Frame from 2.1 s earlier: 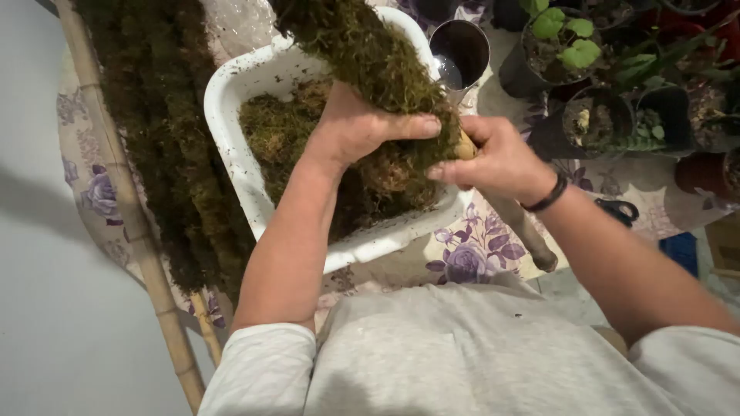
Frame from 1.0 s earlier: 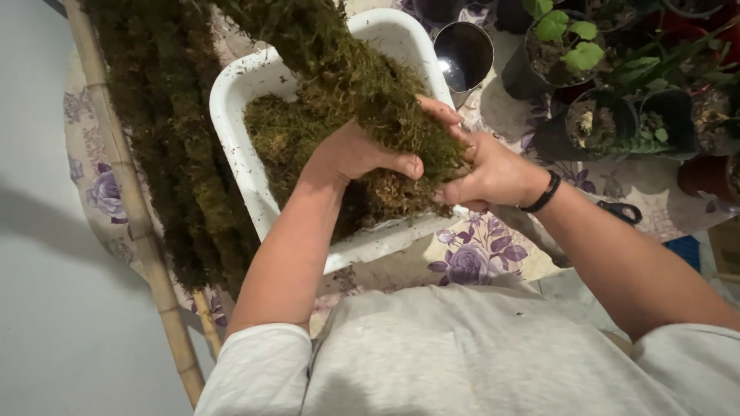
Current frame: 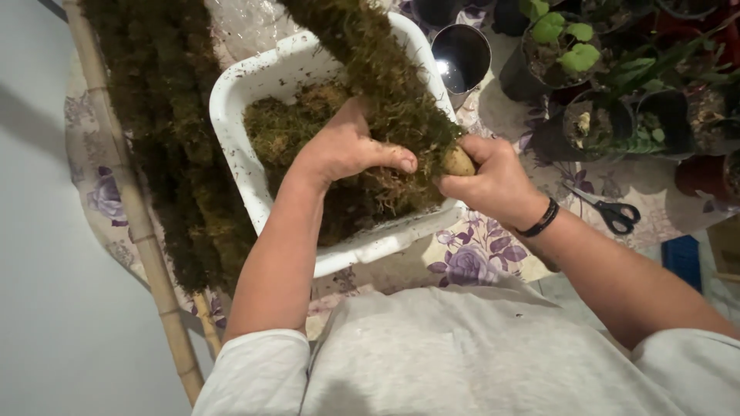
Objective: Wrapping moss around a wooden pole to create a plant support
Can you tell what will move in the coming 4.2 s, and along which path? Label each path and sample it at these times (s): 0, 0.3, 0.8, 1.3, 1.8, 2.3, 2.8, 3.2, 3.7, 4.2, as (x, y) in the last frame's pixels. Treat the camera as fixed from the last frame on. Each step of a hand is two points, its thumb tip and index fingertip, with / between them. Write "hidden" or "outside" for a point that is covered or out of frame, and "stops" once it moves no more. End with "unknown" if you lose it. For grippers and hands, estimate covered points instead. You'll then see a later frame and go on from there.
moss-wrapped bamboo pole: (387, 79) (406, 89) (391, 58) outside (371, 21) (378, 69) (375, 53) (380, 57) (392, 56) (391, 56)
left hand: (448, 166)/(401, 96) (444, 158)/(415, 75) (449, 129)/(427, 78) (438, 117)/(425, 98) (427, 139)/(422, 92) (415, 154)/(387, 110) (424, 115)/(418, 80) (433, 128)/(423, 95) (409, 110)/(400, 79) (427, 110)/(429, 87)
right hand: (440, 180)/(451, 171) (445, 198)/(467, 192) (454, 163)/(464, 144) (442, 173)/(449, 150) (450, 178)/(456, 169) (451, 181)/(460, 177) (441, 159)/(445, 139) (449, 171)/(456, 145) (455, 177)/(459, 165) (454, 178)/(463, 173)

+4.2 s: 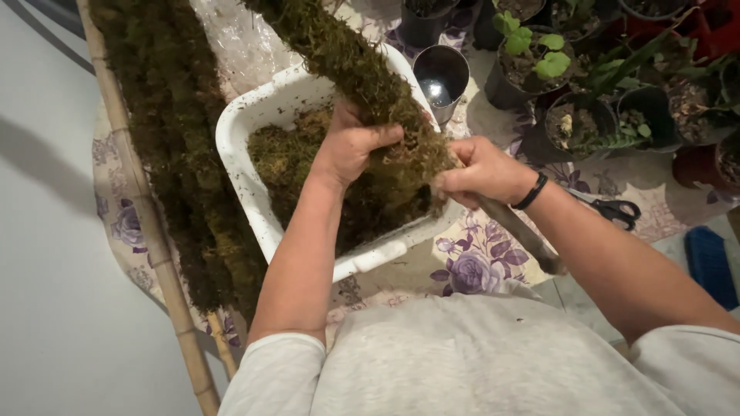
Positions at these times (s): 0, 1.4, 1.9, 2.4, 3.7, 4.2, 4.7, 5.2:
moss-wrapped bamboo pole: (368, 81) (362, 82) (351, 82) (344, 85) (355, 81) (368, 80) (369, 83) (370, 86)
left hand: (402, 124)/(404, 104) (412, 130)/(401, 110) (393, 135)/(393, 43) (395, 131)/(381, 83) (412, 123)/(401, 93) (429, 130)/(415, 89) (413, 141)/(373, 116) (409, 124)/(381, 113)
right hand: (438, 184)/(446, 179) (431, 178)/(454, 178) (418, 177)/(440, 186) (410, 170)/(427, 187) (414, 181)/(391, 112) (417, 164)/(426, 161) (420, 163)/(428, 166) (406, 164)/(417, 167)

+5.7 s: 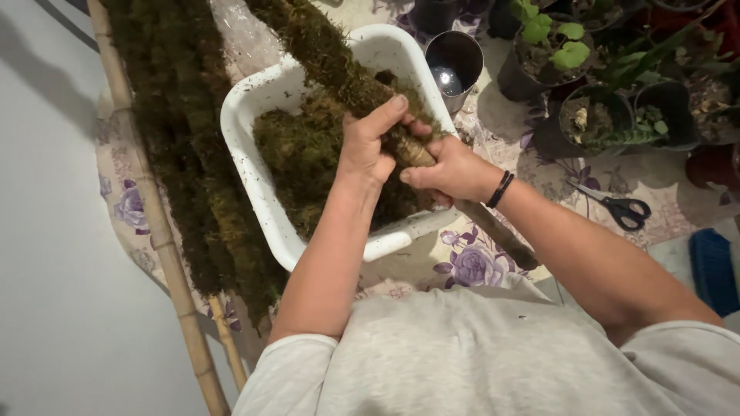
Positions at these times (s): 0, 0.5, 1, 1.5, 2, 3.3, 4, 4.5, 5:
moss-wrapped bamboo pole: (353, 87) (331, 87) (341, 90) (345, 107) (345, 121) (348, 127) (347, 120) (349, 123) (353, 124)
small clump of moss: hidden hidden hidden hidden hidden hidden hidden (412, 147) (387, 115)
left hand: (403, 92)/(405, 115) (384, 96)/(376, 105) (391, 95)/(388, 115) (390, 107)/(389, 129) (389, 124)/(387, 146) (349, 161)/(334, 156) (399, 150)/(389, 139) (400, 150)/(381, 149) (406, 148)/(390, 144)
right hand: (410, 178)/(422, 180) (397, 187)/(412, 173) (395, 195)/(423, 189) (442, 148)/(414, 177) (428, 182)/(421, 207) (428, 210)/(432, 183) (427, 211)/(429, 185) (412, 144)/(412, 129) (396, 126)/(380, 94)

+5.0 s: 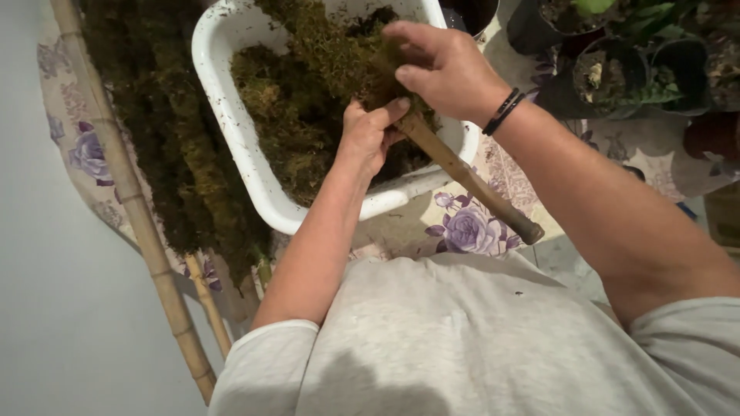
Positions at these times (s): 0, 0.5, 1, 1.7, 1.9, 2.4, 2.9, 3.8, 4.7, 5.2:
moss-wrapped bamboo pole: (349, 67) (351, 66) (349, 61) (331, 49) (324, 45) (328, 32) (311, 48) outside outside outside
small clump of moss: (391, 55) (394, 57) (371, 102) hidden hidden hidden hidden hidden hidden hidden
left hand: (408, 98)/(389, 93) (413, 96)/(401, 92) (414, 118)/(399, 96) (387, 123)/(350, 60) (389, 110)/(380, 88) (363, 98)/(365, 95) (388, 68)/(380, 44) outside outside outside
right hand: (401, 70)/(384, 29) (421, 56)/(404, 37) (405, 132)/(393, 111) (414, 152)/(428, 134) (413, 147)/(428, 134) (414, 143)/(420, 122) (408, 156)/(409, 142) (479, 70)/(427, 77) (413, 134)/(430, 139) (401, 142)/(418, 147)

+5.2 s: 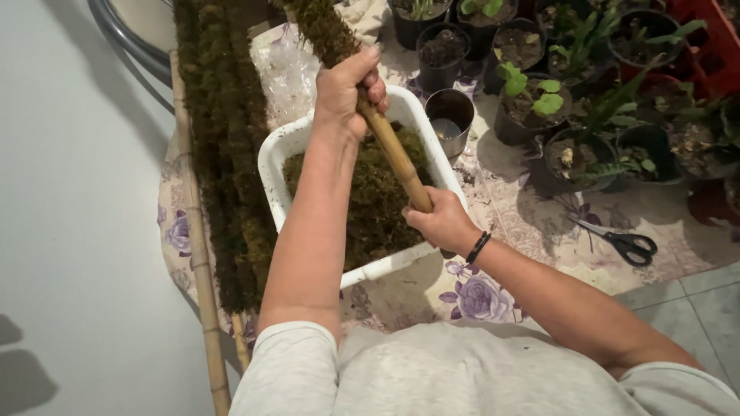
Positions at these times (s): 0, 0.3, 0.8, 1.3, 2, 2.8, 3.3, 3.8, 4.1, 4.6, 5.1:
moss-wrapped bamboo pole: (349, 69) (342, 68) (345, 51) (336, 76) (343, 81) (264, 97) (159, 181) (186, 212) (204, 209) (218, 204) (224, 202)
left hand: (379, 51)/(369, 73) (371, 50)/(358, 68) (342, 32)/(365, 36) (356, 47)/(351, 59) (372, 82)/(364, 86) (255, 86)/(250, 108) (181, 211)/(176, 225) (220, 289)/(215, 296) (237, 293)/(229, 292) (244, 285)/(229, 278) (248, 277)/(235, 273)
right hand: (404, 210)/(417, 213) (392, 208)/(404, 209) (402, 189)/(411, 190) (396, 190)/(402, 141) (423, 173)/(413, 149) (402, 206)/(394, 182) (410, 230)/(409, 219) (412, 229)/(414, 222) stops

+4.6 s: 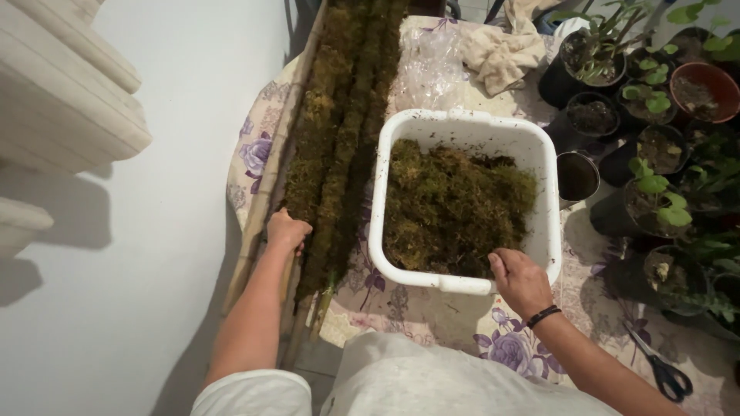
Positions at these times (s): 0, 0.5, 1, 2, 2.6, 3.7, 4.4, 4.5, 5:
moss-wrapped bamboo pole: (312, 144) (316, 136) (355, 158) (524, 234) stops
bare bamboo pole: (275, 162) (275, 162) (275, 162) (268, 221) (269, 195) (336, 197) (673, 207) (723, 218) (631, 211)
left hand: (308, 231)/(291, 216) (314, 226)/(298, 216) (316, 219)/(293, 207) (275, 235)/(245, 223) (266, 274)/(246, 264) (374, 217)/(359, 211) outside outside (689, 198)/(662, 186)
right hand: (489, 258)/(492, 254) (492, 258)/(495, 254) (495, 253)/(498, 249) (496, 253)/(500, 259) (496, 251)/(502, 248) (501, 258)/(504, 244) (601, 314)/(604, 267) (637, 309)/(651, 281) (656, 404)/(668, 384)

